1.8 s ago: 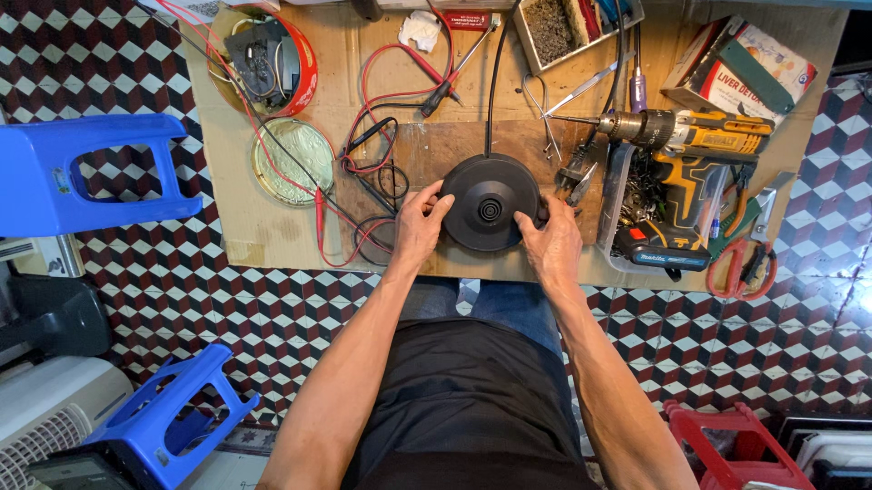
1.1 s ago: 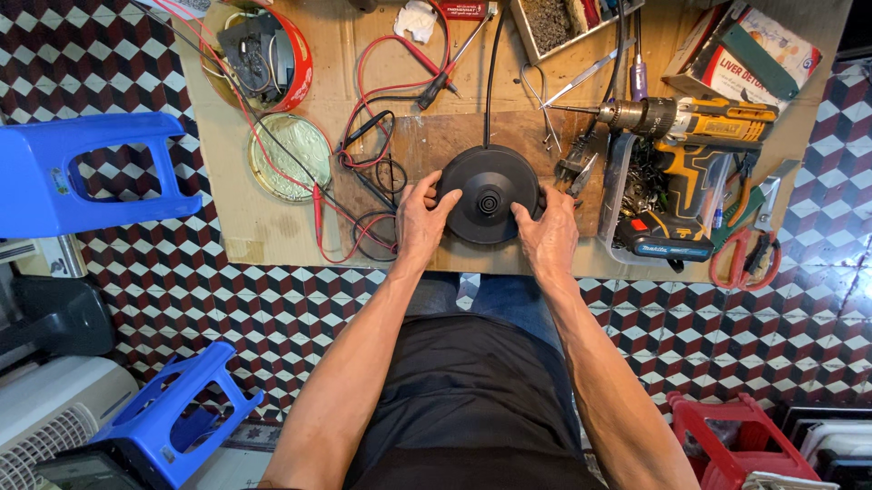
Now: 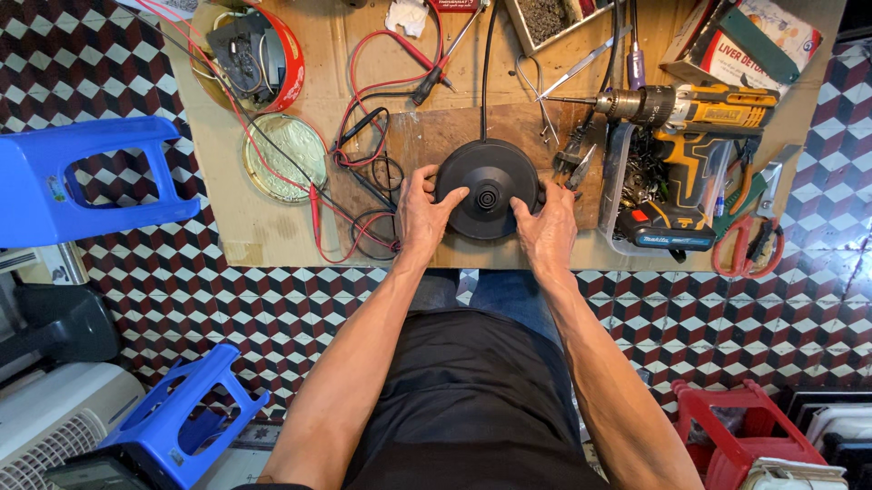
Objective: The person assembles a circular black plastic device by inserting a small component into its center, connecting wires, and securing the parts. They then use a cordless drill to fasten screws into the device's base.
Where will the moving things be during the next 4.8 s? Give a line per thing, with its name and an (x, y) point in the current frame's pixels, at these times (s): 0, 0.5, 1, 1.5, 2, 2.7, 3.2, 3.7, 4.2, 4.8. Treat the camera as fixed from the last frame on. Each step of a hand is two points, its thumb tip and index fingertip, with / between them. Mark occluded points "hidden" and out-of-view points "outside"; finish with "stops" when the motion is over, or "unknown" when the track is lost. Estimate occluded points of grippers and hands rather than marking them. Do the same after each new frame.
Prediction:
round black kettle base with power cord: (486, 189) (487, 188) (486, 189) (486, 188) (487, 191) (495, 197) (497, 200) (498, 199) (501, 201) (456, 195)
left hand: (467, 193)/(436, 169) (469, 195)/(435, 166) (468, 195)/(433, 168) (470, 196)/(433, 168) (468, 195)/(447, 147) (475, 199)/(498, 145) (475, 201)/(492, 148) (478, 193)/(468, 166) (466, 197)/(479, 179) (425, 167)/(449, 187)
right hand: (514, 201)/(546, 179) (511, 204)/(546, 180) (508, 205)/(531, 178) (482, 210)/(493, 185) (519, 238)/(517, 240) (507, 218)/(502, 215) (514, 221)/(508, 212) (523, 219)/(522, 199) (529, 221)/(525, 196) (468, 237)/(463, 188)

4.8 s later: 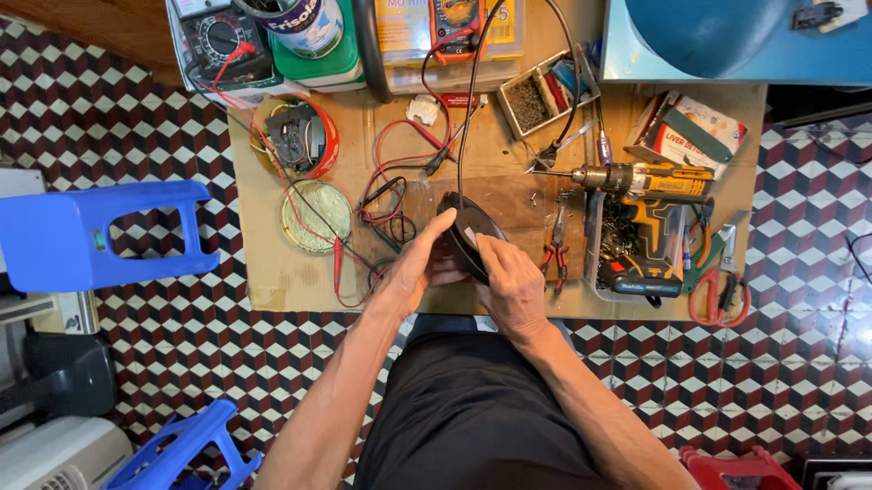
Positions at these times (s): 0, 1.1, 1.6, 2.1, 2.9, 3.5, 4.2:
round black kettle base with power cord: (471, 240) (493, 240) (497, 232) (490, 239) (396, 194) (456, 204) (488, 210)
left hand: (448, 217)/(465, 235) (476, 240)/(480, 240) (480, 235)/(482, 238) (480, 238)/(476, 240) (387, 203)/(388, 197) (445, 211)/(443, 204) (482, 214)/(476, 215)
right hand: (481, 274)/(478, 233) (517, 252)/(516, 236) (513, 244)/(513, 235) (506, 243)/(503, 232) (509, 246)/(512, 241) (505, 234)/(511, 233) (513, 194)/(515, 190)

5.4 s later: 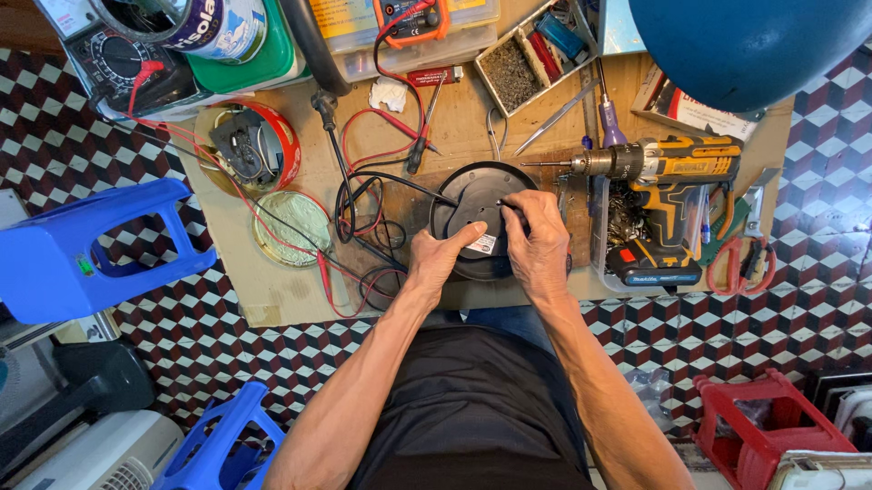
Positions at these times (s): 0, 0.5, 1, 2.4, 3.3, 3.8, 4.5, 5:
round black kettle base with power cord: (485, 220) (483, 220) (483, 216) (444, 223) stops
yellow and black cordless drill: (665, 191) (665, 191) (665, 191) (575, 280) (554, 280) stops
small metal screw: (500, 203) (497, 205) (473, 204) stops
left hand: (480, 228)/(472, 225) (478, 228)/(471, 225) (473, 225)/(463, 218) (434, 232)/(427, 227) (434, 232)/(425, 227) (435, 232)/(425, 225) (435, 233)/(430, 231) (436, 233)/(432, 232)
right hand: (506, 211)/(508, 199) (500, 213)/(501, 202) (579, 216)/(581, 200) (551, 304)/(559, 289) (529, 299)/(534, 287) (529, 297)/(535, 284) stops

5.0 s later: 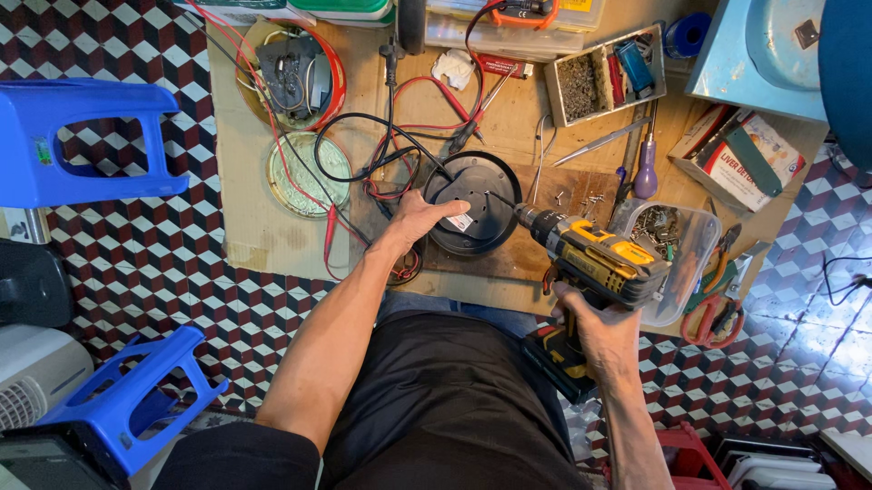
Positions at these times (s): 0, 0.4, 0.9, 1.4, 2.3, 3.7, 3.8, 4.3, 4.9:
round black kettle base with power cord: (471, 203) (471, 203) (470, 203) (472, 204) (468, 205) (458, 157) (462, 144) (482, 147) (507, 150)
yellow and black cordless drill: (595, 276) (591, 275) (581, 257) (575, 243) (567, 231) (585, 305) (568, 306) (558, 302) (595, 341)
left hand: (465, 209)/(453, 209) (463, 207)/(452, 207) (462, 208)/(449, 199) (463, 210)/(443, 192) (459, 210)/(445, 195) (444, 163)/(443, 163) (442, 149)/(444, 142) (456, 161)/(462, 152) (482, 169)/(476, 159)
right hand: (559, 288)/(567, 277) (556, 286)/(561, 274) (551, 280)/(556, 264) (548, 262)/(549, 246) (542, 254)/(545, 244) (556, 323)/(566, 307) (541, 320)/(547, 303) (531, 316)/(533, 303) (556, 347)/(557, 327)

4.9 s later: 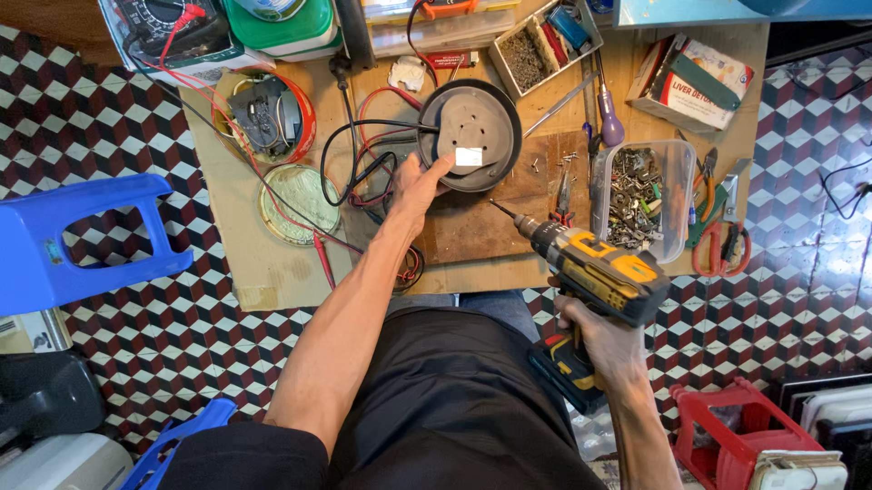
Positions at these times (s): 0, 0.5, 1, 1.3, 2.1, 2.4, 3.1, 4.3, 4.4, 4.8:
round black kettle base with power cord: (469, 136) (495, 155) (494, 160) (496, 160) (498, 162) (497, 162) (488, 165) stops
yellow and black cordless drill: (597, 286) (596, 269) (597, 258) (597, 258) (591, 253) (583, 253) (529, 266) (571, 254) stops
left hand: (450, 159)/(443, 153) (470, 180)/(465, 168) (470, 184)/(464, 169) (471, 184)/(466, 169) (473, 186)/(467, 173) (473, 184)/(467, 171) (472, 172)/(458, 170) (471, 175)/(459, 163) stops
right hand: (560, 300)/(557, 282) (558, 287)/(559, 262) (554, 275)/(555, 255) (552, 275)/(553, 252) (548, 272)/(547, 255) (546, 273)/(548, 253) (513, 281)/(532, 233) (541, 274)/(544, 266) (545, 273)/(545, 269) (541, 265)/(541, 257)

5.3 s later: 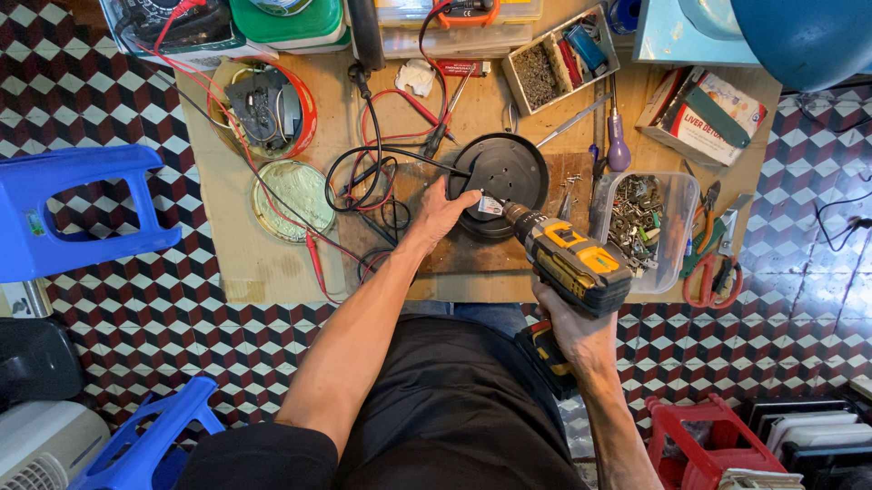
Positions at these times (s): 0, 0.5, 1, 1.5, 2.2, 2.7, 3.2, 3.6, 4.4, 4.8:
round black kettle base with power cord: (499, 185) (499, 185) (501, 186) (501, 186) (500, 184) (502, 185) (501, 184) (503, 175) (510, 164) (510, 164)
yellow and black cordless drill: (570, 272) (570, 269) (568, 257) (564, 256) (557, 254) (559, 252) (555, 250) (543, 256) (589, 265) (597, 271)
left hand: (476, 193)/(466, 178) (477, 196)/(468, 182) (478, 198)/(471, 182) (480, 197)/(473, 181) (479, 197)/(471, 180) (480, 197)/(470, 180) (481, 193)/(457, 166) (477, 181)/(463, 160) (446, 192)/(447, 176) (456, 196)/(451, 183)
right hand: (536, 283)/(539, 273) (536, 283)/(539, 279) (540, 272)/(546, 254) (536, 275)/(540, 263) (532, 276)/(540, 261) (532, 272)/(538, 263) (532, 270)/(543, 249) (531, 280)/(551, 206) (557, 282)/(563, 268) (560, 287)/(566, 277)

